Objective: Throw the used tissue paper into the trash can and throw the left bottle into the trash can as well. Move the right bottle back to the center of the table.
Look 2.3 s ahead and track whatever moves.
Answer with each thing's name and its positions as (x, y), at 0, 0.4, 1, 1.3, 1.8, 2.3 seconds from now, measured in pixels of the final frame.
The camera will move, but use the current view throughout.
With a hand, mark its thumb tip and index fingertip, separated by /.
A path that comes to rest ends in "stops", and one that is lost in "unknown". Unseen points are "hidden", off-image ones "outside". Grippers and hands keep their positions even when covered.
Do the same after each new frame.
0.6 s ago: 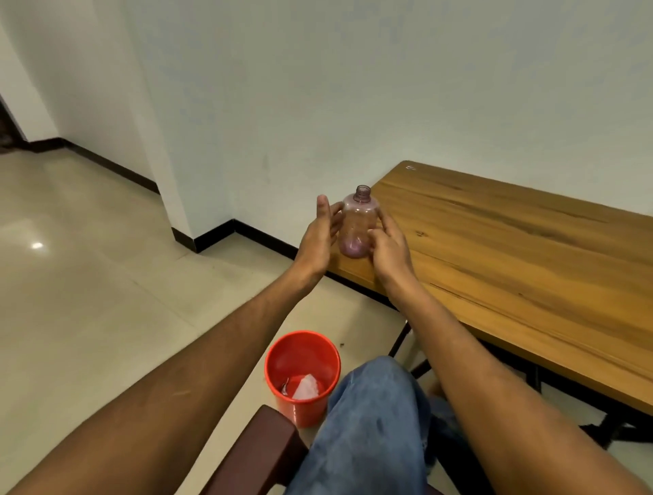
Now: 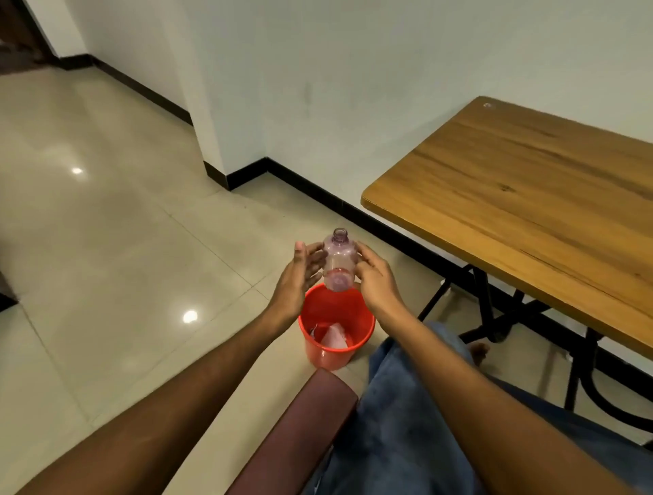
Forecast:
clear pink bottle without cap: (340, 261) (328, 334) (328, 334) hidden hidden hidden
left hand: (304, 245)/(327, 244) (314, 251)/(316, 253) (505, 113)/(494, 113) outside outside outside
right hand: (352, 263)/(348, 239) (371, 257)/(373, 254) (575, 249)/(581, 203) outside outside outside

